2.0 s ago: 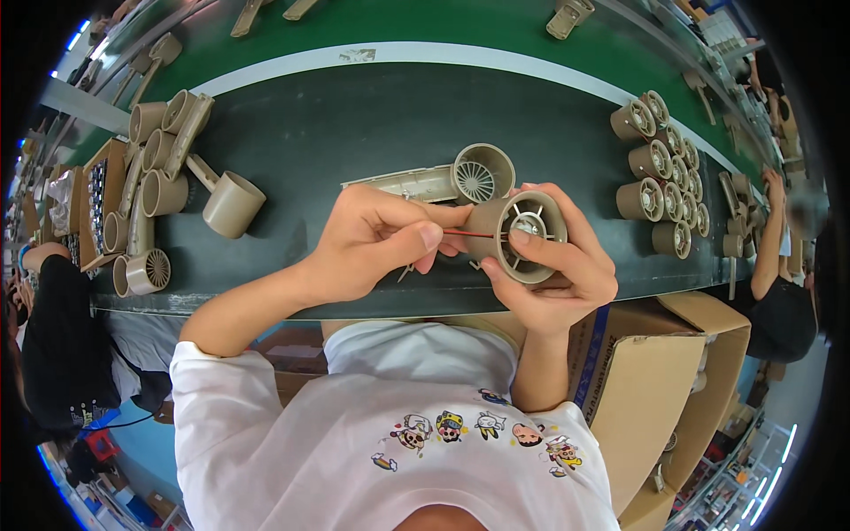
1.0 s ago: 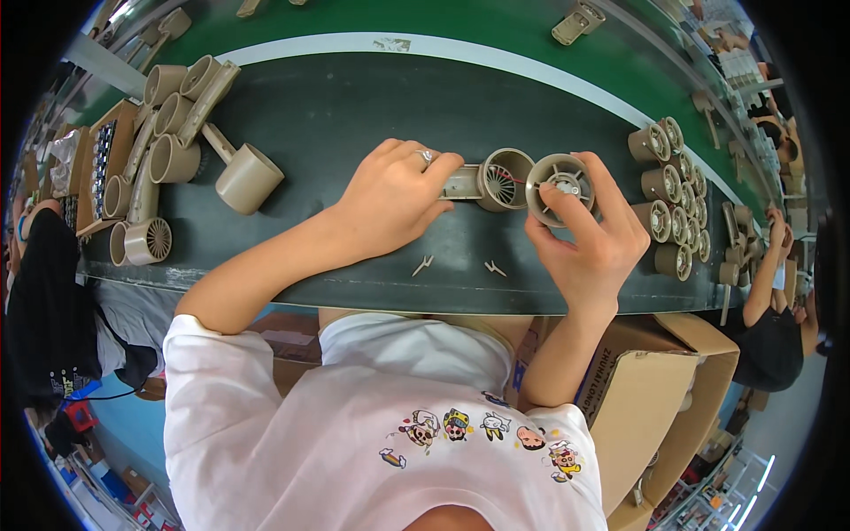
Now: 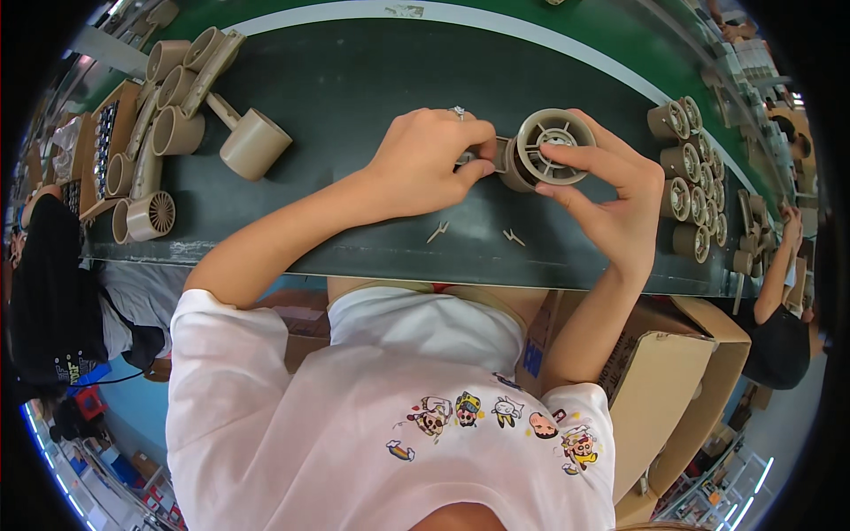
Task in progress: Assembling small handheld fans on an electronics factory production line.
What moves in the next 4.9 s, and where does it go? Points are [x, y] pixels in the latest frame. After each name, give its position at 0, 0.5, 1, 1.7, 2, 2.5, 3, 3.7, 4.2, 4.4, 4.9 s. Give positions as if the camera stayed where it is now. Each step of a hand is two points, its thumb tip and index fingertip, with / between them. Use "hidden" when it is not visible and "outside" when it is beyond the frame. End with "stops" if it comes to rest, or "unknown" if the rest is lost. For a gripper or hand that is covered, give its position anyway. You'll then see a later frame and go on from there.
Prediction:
round beige fan motor with red wire: [554, 147] [485, 145] [506, 176] [473, 185] [459, 181] [441, 181] [439, 175] [433, 138] [452, 146] [455, 158] [429, 158]
beige fan housing with handle: [505, 159] [510, 175] [510, 169] [503, 173] [500, 177] [502, 172] [497, 177] [473, 163] [473, 158] [472, 163] [452, 154]
left hand: [481, 168]/[478, 157] [492, 180]/[501, 158] [492, 182]/[496, 160] [491, 185]/[496, 158] [492, 190]/[512, 160] [498, 191]/[511, 166] [490, 179]/[489, 173] [478, 149]/[477, 139] [474, 143]/[473, 130] [476, 146]/[471, 131] [462, 139]/[453, 130]
right hand: [546, 182]/[551, 143] [549, 187]/[551, 157] [573, 162]/[583, 159] [589, 232]/[576, 195] [587, 227]/[570, 191] [574, 217]/[557, 187] [562, 210]/[550, 178] [514, 164]/[534, 141] [529, 166]/[548, 139] [532, 173]/[548, 144] [530, 174]/[533, 148]

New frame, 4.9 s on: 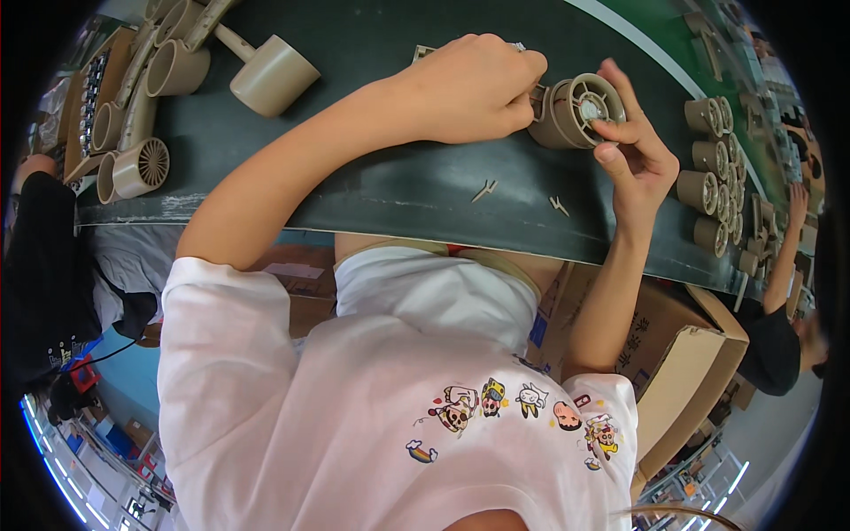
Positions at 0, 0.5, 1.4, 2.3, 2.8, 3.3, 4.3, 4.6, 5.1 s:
round beige fan motor with red wire: [588, 109] [594, 105] [640, 125] hidden hidden hidden hidden hidden hidden
beige fan housing with handle: [539, 109] [541, 97] [557, 110] hidden hidden hidden hidden hidden hidden
beige fan housing with handle: [268, 70] [268, 70] [268, 70] [268, 70] [327, 79] [514, 112] [544, 127] stops
round beige fan motor with red wire: hidden hidden [721, 200] [708, 195] [685, 178] [664, 155] [673, 194] [655, 193] [669, 211]
left hand: [516, 96]/[507, 84] [501, 81]/[492, 69] [454, 102]/[454, 91] outside [296, 106]/[325, 53] [489, 125]/[536, 119] [565, 161]/[593, 128] [559, 165]/[552, 194] [573, 169]/[564, 211]
right hand: [590, 144]/[595, 118] [577, 140]/[577, 124] [558, 142]/[562, 129] [687, 175]/[715, 180] [667, 158]/[680, 166] [623, 143]/[652, 137] [587, 191]/[665, 156] [571, 194]/[631, 168] [582, 226]/[639, 206]

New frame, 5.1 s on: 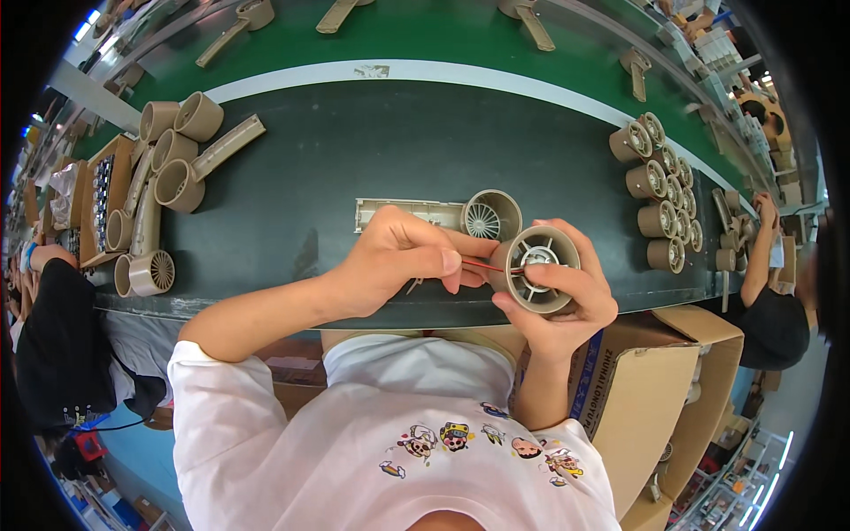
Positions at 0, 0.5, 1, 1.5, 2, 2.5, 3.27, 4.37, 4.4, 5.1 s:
beige fan housing with handle: [456, 216] [456, 216] [456, 216] [461, 222] [464, 233] [458, 240] [467, 245] [447, 235] [447, 235] [478, 247]
round beige fan motor with red wire: [538, 268] [522, 269] [567, 257] [558, 235] [528, 235] [496, 231] [497, 218] [491, 234] [491, 234] [539, 259]
left hand: [459, 255]/[461, 290] [440, 280]/[433, 307] [461, 281]/[446, 258] [432, 239]/[457, 205] [436, 250]/[455, 219] [456, 255]/[462, 232] [452, 241]/[450, 233] [432, 228]/[435, 216] [431, 228]/[434, 216] [383, 226]/[384, 224]
right hand: [487, 297]/[522, 269] [486, 284]/[509, 263] [528, 266]/[551, 249] [537, 256]/[548, 236] [522, 261]/[525, 238] [483, 265]/[492, 237] [492, 256]/[507, 221] [493, 271]/[496, 236] [493, 272]/[496, 237] [458, 272]/[460, 249]

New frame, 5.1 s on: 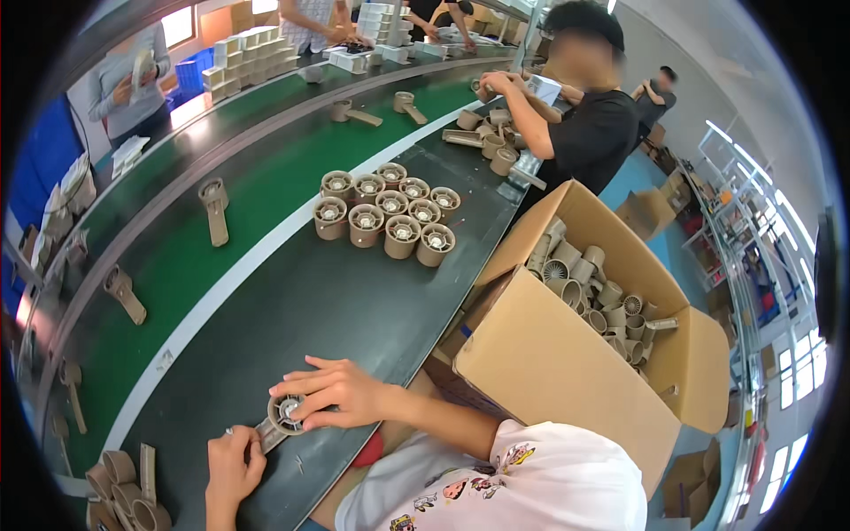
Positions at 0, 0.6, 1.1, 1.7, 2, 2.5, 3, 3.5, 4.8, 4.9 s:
beige fan housing with handle: [271, 430] [260, 440] [148, 283] [126, 329] stops
round beige fan motor with red wire: [288, 412] [272, 419] [146, 265] [119, 307] [119, 307] [119, 307] [119, 307] [119, 307] hidden hidden
beige fan housing with handle: [149, 499] [149, 499] [149, 499] [144, 493] [166, 458] [216, 416] [231, 419] stops
round beige fan motor with red wire: [401, 236] [401, 236] [401, 236] [401, 236] [401, 236] [392, 233] [327, 317] [309, 374] [299, 422] [302, 422]
left hand: [255, 445]/[254, 444] [249, 449]/[250, 451] [147, 281]/[133, 284] [159, 477]/[134, 442] [176, 454]/[165, 430] [217, 458]/[202, 454] [221, 455]/[214, 450] [243, 447]/[222, 419] [276, 448]/[296, 448] [279, 450]/[288, 449]
right hand: [310, 431]/[297, 418] [301, 429]/[288, 416] [308, 351]/[301, 338] [351, 286]/[353, 269] [367, 278]/[371, 246] [397, 247]/[403, 235] [332, 332]/[335, 313] [311, 395]/[289, 348] [310, 438]/[293, 417] [311, 438]/[291, 424]

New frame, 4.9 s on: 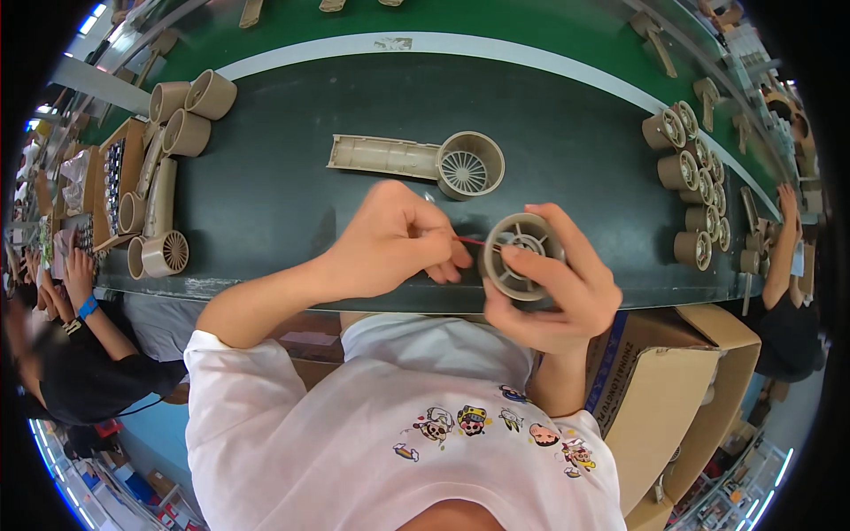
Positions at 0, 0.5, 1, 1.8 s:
beige fan housing with handle: [433, 162] [440, 164] [463, 184] [473, 208]
round beige fan motor with red wire: [523, 256] [537, 188] [511, 172] [496, 191]
left hand: [449, 245]/[454, 252] [405, 188]/[419, 142] [436, 203]/[454, 169] [451, 208]/[449, 206]
right hand: [497, 272]/[517, 247] [522, 206]/[531, 180] [516, 198]/[510, 171] [509, 238]/[507, 204]

